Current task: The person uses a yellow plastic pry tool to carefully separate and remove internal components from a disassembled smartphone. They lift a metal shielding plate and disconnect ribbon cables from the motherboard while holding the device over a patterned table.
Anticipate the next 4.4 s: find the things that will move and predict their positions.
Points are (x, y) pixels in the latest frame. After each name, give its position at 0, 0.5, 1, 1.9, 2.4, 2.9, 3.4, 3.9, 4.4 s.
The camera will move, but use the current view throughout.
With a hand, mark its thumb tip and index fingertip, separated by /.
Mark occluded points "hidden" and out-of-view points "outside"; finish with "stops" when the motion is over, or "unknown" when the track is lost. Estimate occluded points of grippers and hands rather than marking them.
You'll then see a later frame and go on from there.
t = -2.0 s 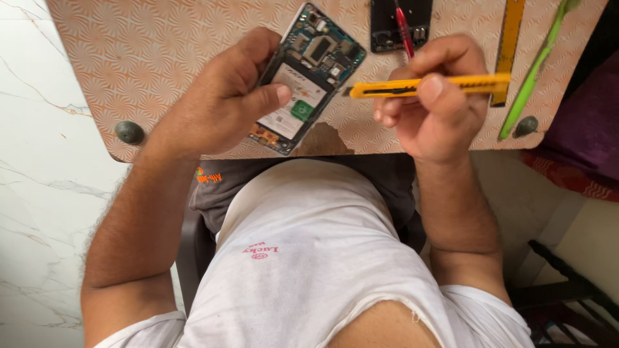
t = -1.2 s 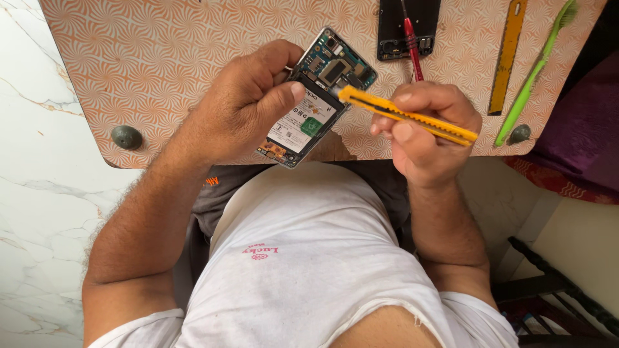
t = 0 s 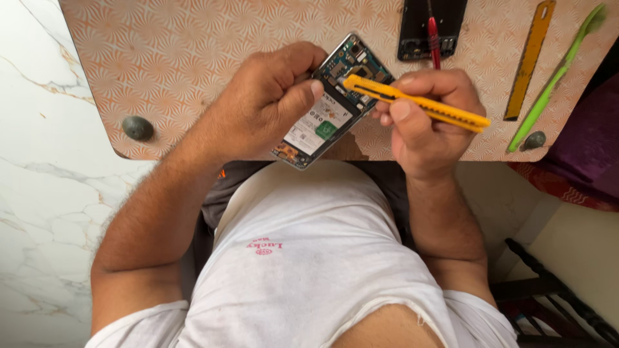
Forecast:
yellow utility knife: (415, 103) (416, 96) (407, 104) (407, 99) (409, 97) (407, 96) (408, 95) (407, 93) (397, 127)
right hand: (403, 99)/(412, 90) (410, 94)/(411, 90) (396, 101)/(404, 96) (399, 97)/(403, 93) (403, 93)/(406, 91) (403, 91)/(405, 90) (402, 90)/(404, 90) (403, 91)/(404, 86) (377, 132)/(391, 117)

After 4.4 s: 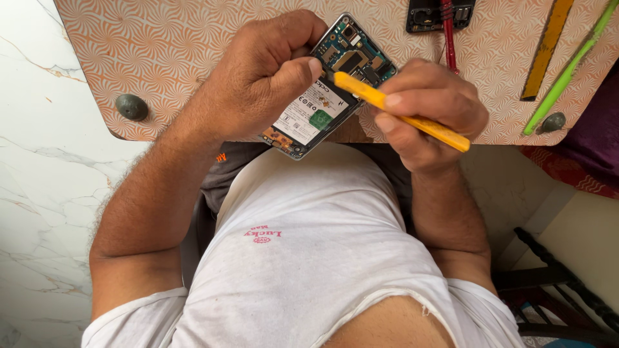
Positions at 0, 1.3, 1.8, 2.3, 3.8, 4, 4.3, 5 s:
opened smartphone with white battery: (324, 87) (326, 81) (331, 78) (329, 88) (330, 87) (334, 78) (336, 74) (332, 64)
yellow utility knife: (401, 111) (388, 110) (410, 72) (375, 54) (410, 1) (171, 147) (98, 217) (429, 94)
green phone motherboard with metal shields: (352, 56) (353, 45) (353, 41) hidden hidden (365, 47) (368, 41) (360, 22)
left hand: (316, 66)/(324, 63) (309, 77)/(338, 28) (322, 81)/(346, 15) (319, 88)/(346, 23) (307, 94)/(341, 43) (313, 91)/(354, 36) (313, 90)/(355, 35) (304, 79)/(326, 24)
right hand: (380, 117)/(395, 100) (374, 112)/(388, 98) (363, 79)/(396, 59) (329, 40)/(346, 37) (335, 43)/outside (121, 198)/(104, 154) (138, 261)/(86, 243) (414, 89)/(422, 61)

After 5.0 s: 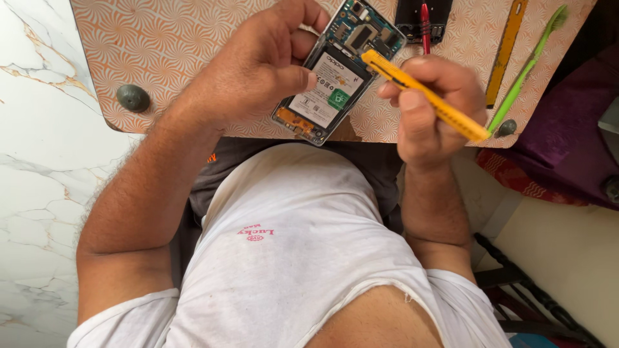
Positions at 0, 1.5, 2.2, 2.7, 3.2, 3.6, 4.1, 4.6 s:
opened smartphone with white battery: (338, 70) (332, 70) (334, 72) (332, 71) (329, 68) (329, 72) (327, 80) (328, 78)
yellow utility knife: (425, 96) (421, 109) (422, 111) (422, 104) (425, 113) (427, 115) (423, 118) (433, 114)
green phone motherboard with metal shields: (364, 34) (346, 38) (350, 42) (347, 43) (343, 34) (351, 37) stops
left hand: (312, 82)/(334, 35) (329, 56)/(333, 39) (333, 59)/(336, 43) (330, 63)/(337, 41) (333, 64)/(333, 28) (334, 65)/(345, 35) (331, 79)/(337, 41) (331, 76)/(337, 25)
right hand: (413, 91)/(419, 68) (407, 105)/(417, 91) (410, 107)/(419, 93) (407, 96)/(416, 85) (407, 110)/(416, 93) (413, 110)/(423, 93) (400, 113)/(415, 96) (409, 110)/(421, 95)

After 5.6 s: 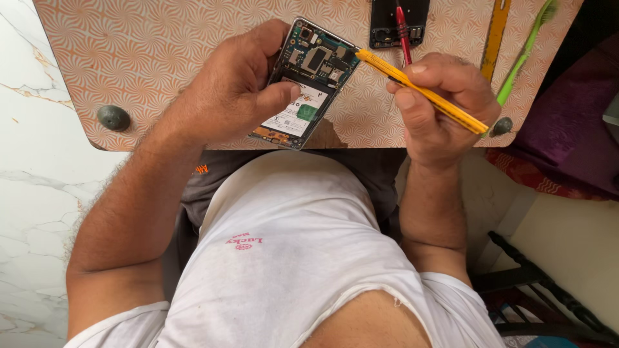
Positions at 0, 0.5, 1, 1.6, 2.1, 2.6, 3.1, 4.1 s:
yellow utility knife: (421, 92) (414, 75) (418, 45) (414, 40) (449, 58) (407, 65) (401, 61) (440, 43)
green phone motherboard with metal shields: (319, 55) (323, 59) (325, 60) (327, 58) (326, 57) (324, 60) (322, 60) (362, 48)
left hand: (295, 93)/(302, 68) (298, 94)/(305, 66) (299, 94)/(303, 71) (304, 92)/(311, 74) (307, 91)/(315, 73) (301, 90)/(310, 71) (303, 89)/(300, 76) (302, 92)/(299, 76)
right hand: (404, 89)/(421, 72) (395, 77)/(410, 58) (422, 41)/(414, 42) (421, 35)/(411, 52) (426, 53)/(421, 36) (352, 75)/(381, 53) (348, 71)/(376, 47) (399, 55)/(425, 34)

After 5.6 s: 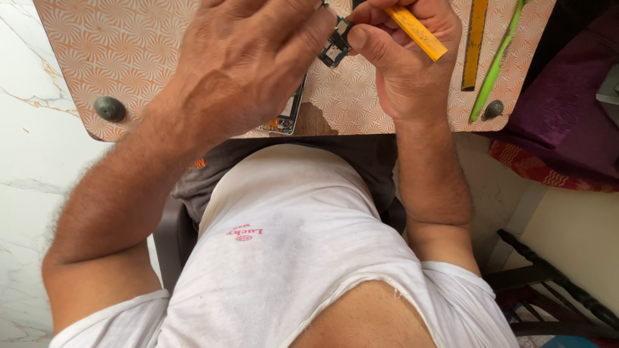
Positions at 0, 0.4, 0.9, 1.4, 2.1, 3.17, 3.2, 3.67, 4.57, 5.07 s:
yellow utility knife: (399, 12) (407, 21) (391, 25) (380, 25) (362, 10) (363, 10) (363, 9) (386, 13) (403, 36) (406, 38)
green phone motherboard with metal shields: (335, 41) (302, 27) (257, 29) (268, 40) (269, 41) (271, 42) (271, 41) (272, 40) (267, 25) (261, 10)
left hand: (297, 53)/(315, 21) (290, 50)/outside (256, 70)/outside (271, 88)/(264, 14) (279, 93)/(274, 19) (279, 91)/(276, 19) (278, 90)/(275, 20) (279, 89)/(276, 19) (268, 49)/outside (267, 17)/outside
right hand: (357, 35)/(376, 3) (378, 40)/(384, 12) (320, 95)/(379, 24) (330, 62)/(369, 15) (322, 43)/outside (325, 38)/outside (324, 38)/outside (349, 35)/outside (355, 60)/(389, 41) (360, 58)/(391, 42)

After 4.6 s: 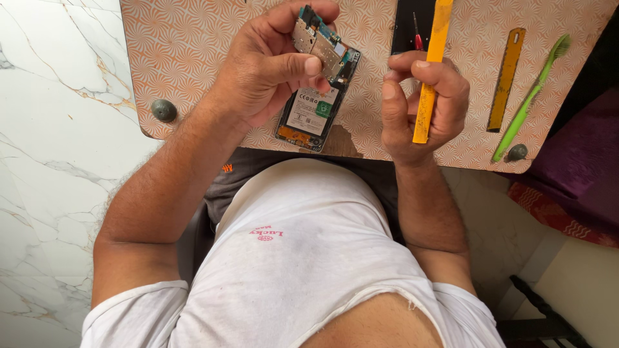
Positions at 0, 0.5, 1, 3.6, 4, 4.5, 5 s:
opened smartphone with white battery: (317, 98) (317, 98) (317, 98) (317, 98) (322, 92) (330, 100) (329, 101)
yellow utility knife: (433, 66) (436, 68) (427, 72) (396, 67) (374, 64) (412, 68) (413, 75)
green phone motherboard with metal shields: (320, 44) (316, 32) (290, 8) hidden hidden hidden hidden
left hand: (319, 64)/(328, 16) (320, 39)/(319, 6) outside (297, 74)/(275, 47) (308, 154)/(303, 83) (308, 152)/(296, 71) (314, 98)/(314, 46)
right hand: (389, 82)/(421, 69) (393, 81)/(423, 70) (389, 81)/(414, 71) (359, 75)/(378, 61) (348, 75)/(357, 54) (365, 82)/(399, 65) (365, 86)/(402, 71)

